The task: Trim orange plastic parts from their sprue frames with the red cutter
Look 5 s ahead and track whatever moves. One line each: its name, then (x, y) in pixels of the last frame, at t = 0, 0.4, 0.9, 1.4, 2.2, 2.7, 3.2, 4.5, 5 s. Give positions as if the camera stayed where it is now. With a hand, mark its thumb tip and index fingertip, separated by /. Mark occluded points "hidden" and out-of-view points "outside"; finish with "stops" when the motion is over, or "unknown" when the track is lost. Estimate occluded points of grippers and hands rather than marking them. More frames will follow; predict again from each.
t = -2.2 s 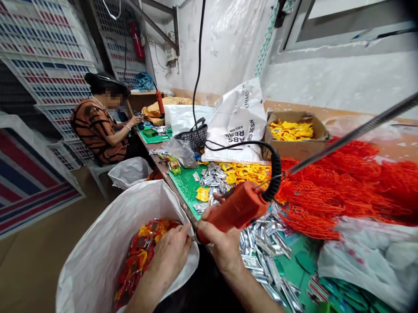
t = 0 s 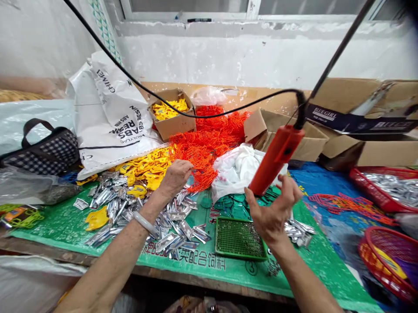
red electric screwdriver: (274, 162) (289, 157) stops
orange plastic lattice frame: (196, 177) (194, 195) (199, 228) (190, 231) (196, 229) (197, 230) (197, 232) (205, 241) (204, 240)
teal plastic cover piece: hidden hidden (237, 211) (198, 227) (207, 229) (205, 229) (205, 230) (207, 240) (207, 241)
left hand: (192, 170)/(194, 172) (184, 186)/(181, 187) (186, 208)/(184, 210) (194, 218)/(193, 214) (197, 219)/(196, 214) (195, 220)/(193, 214) (198, 224)/(194, 220) (198, 228)/(201, 227) (207, 240)/(202, 226)
right hand: (247, 190)/(272, 176) (240, 212)/(240, 210) (234, 210)/(237, 215) (208, 237)/(198, 235) (209, 237)/(210, 221) (207, 236)/(204, 218) (206, 236)/(206, 216) (208, 248)/(210, 234) (211, 248)/(210, 235)

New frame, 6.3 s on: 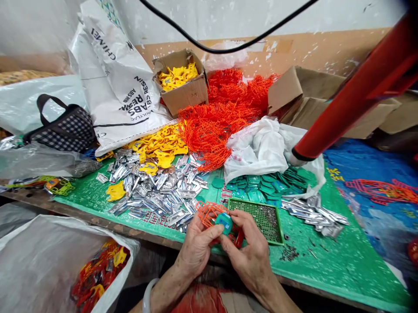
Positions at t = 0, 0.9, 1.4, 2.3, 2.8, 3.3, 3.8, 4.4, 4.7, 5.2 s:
red electric screwdriver: (356, 91) (356, 91) (361, 94) (296, 166) (295, 168) (298, 168) (330, 205) (312, 204) (316, 210) (326, 224)
orange plastic lattice frame: (219, 223) (218, 226) (219, 233) (219, 230) (221, 234) (225, 238) (223, 235) stops
teal plastic cover piece: (223, 223) (219, 225) (221, 232) (221, 229) (222, 232) stops
left hand: (224, 226)/(218, 209) (223, 225)/(215, 209) (225, 232)/(218, 215) (222, 227)/(218, 211) (224, 231)/(219, 213) (230, 236)/(228, 224) (231, 236)/(227, 222) (231, 235)/(226, 221) (231, 239)/(230, 227) (232, 240)/(229, 231)
right hand: (225, 232)/(228, 220) (283, 214)/(307, 191) (295, 142)/(304, 126) (253, 183)/(258, 182) (253, 183)/(258, 183) (254, 184)/(260, 182) (260, 214)/(286, 173) (240, 222)/(265, 174) (239, 226)/(265, 181) (234, 230)/(264, 190)

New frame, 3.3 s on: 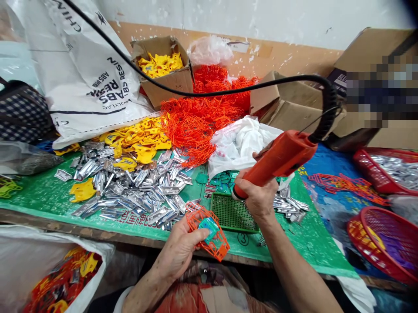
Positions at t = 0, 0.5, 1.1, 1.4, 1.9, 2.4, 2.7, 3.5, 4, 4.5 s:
red electric screwdriver: (274, 163) (301, 192) (286, 192) (289, 198) (297, 209) (290, 159) (282, 162) (276, 164) (329, 184) (317, 199)
left hand: (213, 230)/(211, 218) (213, 229)/(210, 217) (213, 229)/(209, 216) (214, 232)/(213, 221) (215, 233)/(212, 226) (218, 232)/(218, 228) (215, 229)/(213, 227) (211, 227)/(208, 218) stops
right hand: (236, 178)/(242, 177) (242, 205)/(265, 166) (224, 214)/(247, 167) (222, 218)/(247, 175) (217, 223)/(245, 183) (244, 176)/(250, 176) (240, 179)/(245, 179) (239, 179)/(243, 178) (260, 199)/(285, 163) (252, 216)/(274, 176)

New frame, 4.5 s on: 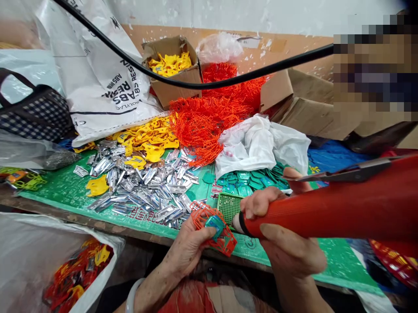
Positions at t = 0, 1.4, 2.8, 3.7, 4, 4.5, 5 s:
red electric screwdriver: (336, 206) (309, 166) (326, 196) (295, 207) (300, 208) hidden (344, 199)
left hand: (220, 229)/(217, 218) (215, 224)/(213, 216) (210, 218)/(209, 211) (211, 220)/(212, 210) (211, 220)/(212, 209) (214, 221)/(215, 214) (213, 219)/(215, 214)
right hand: (261, 220)/(286, 178) (250, 184)/(258, 182) (266, 209)/(287, 176) (244, 229)/(260, 175) (242, 229)/(257, 177) (222, 242)/(234, 212) unknown

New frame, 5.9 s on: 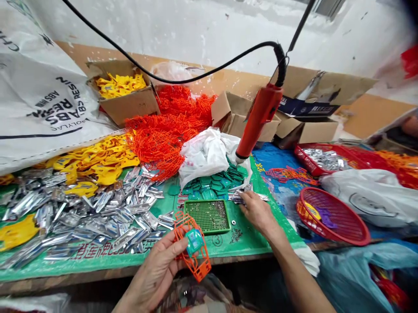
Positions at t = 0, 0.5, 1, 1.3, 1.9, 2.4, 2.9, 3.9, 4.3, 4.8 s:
orange plastic lattice frame: (193, 245) (187, 244) (181, 241) (164, 247) (162, 265) (166, 268) (161, 266) (172, 251) (176, 248) (180, 253)
teal plastic cover piece: (194, 242) (187, 246) (182, 243) (165, 254) (166, 274) (167, 277) (167, 272) (176, 257) (179, 251) (183, 255)
silver plastic trim piece: hidden (238, 195) (204, 219) (190, 243) (182, 253) (182, 253) (170, 257) (179, 249) (181, 263) (180, 281)
left hand: (191, 238)/(192, 229) (182, 249)/(184, 236) (173, 249)/(174, 236) (160, 261)/(165, 242) (161, 283)/(169, 260) (161, 286)/(166, 265) (163, 283)/(169, 256) (171, 253)/(179, 249) (173, 269)/(181, 261) (175, 280)/(184, 271)
right hand: (243, 204)/(236, 197) (241, 195)/(238, 197) (205, 219)/(204, 212) (187, 256)/(187, 242) (181, 253)/(183, 251) (186, 257)/(187, 258) (173, 256)/(176, 260) (190, 248)/(188, 251) (190, 266)/(186, 266) (195, 274)/(189, 277)

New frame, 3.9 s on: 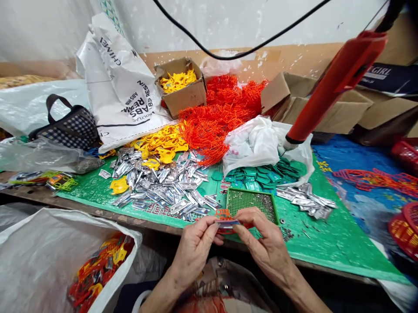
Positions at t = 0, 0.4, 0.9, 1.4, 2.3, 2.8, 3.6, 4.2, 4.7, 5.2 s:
red electric screwdriver: (333, 89) (333, 89) (333, 89) (333, 89) (333, 89) (333, 89) (333, 89) (291, 105) (280, 148) (277, 151)
orange plastic lattice frame: (221, 223) (225, 221) (229, 227) (229, 224) (233, 218) (228, 216) (228, 238) (217, 229) (217, 224) (216, 223)
teal plastic cover piece: (224, 228) (228, 224) (231, 228) (231, 224) (232, 217) (226, 214) (232, 242) (223, 228) hidden hidden
silver plastic trim piece: (227, 223) (230, 235) (229, 249) (227, 244) (224, 235) (225, 234) (228, 231) (218, 218) stops
left hand: (219, 224)/(226, 224) (221, 238)/(230, 233) (223, 247)/(234, 242) (222, 244)/(235, 241) (216, 234)/(225, 232) (217, 231)/(225, 233) (231, 240)/(237, 247) (223, 223)/(230, 224) (221, 223)/(226, 224) (222, 219)/(227, 222)
right hand: (238, 225)/(236, 227) (240, 240)/(237, 238) (243, 250)/(238, 249) (244, 246)/(238, 247) (242, 238)/(237, 234) (241, 233)/(234, 229) (258, 209)/(259, 192) (258, 137)/(264, 118) (248, 167)/(254, 160) (247, 168)/(253, 163)

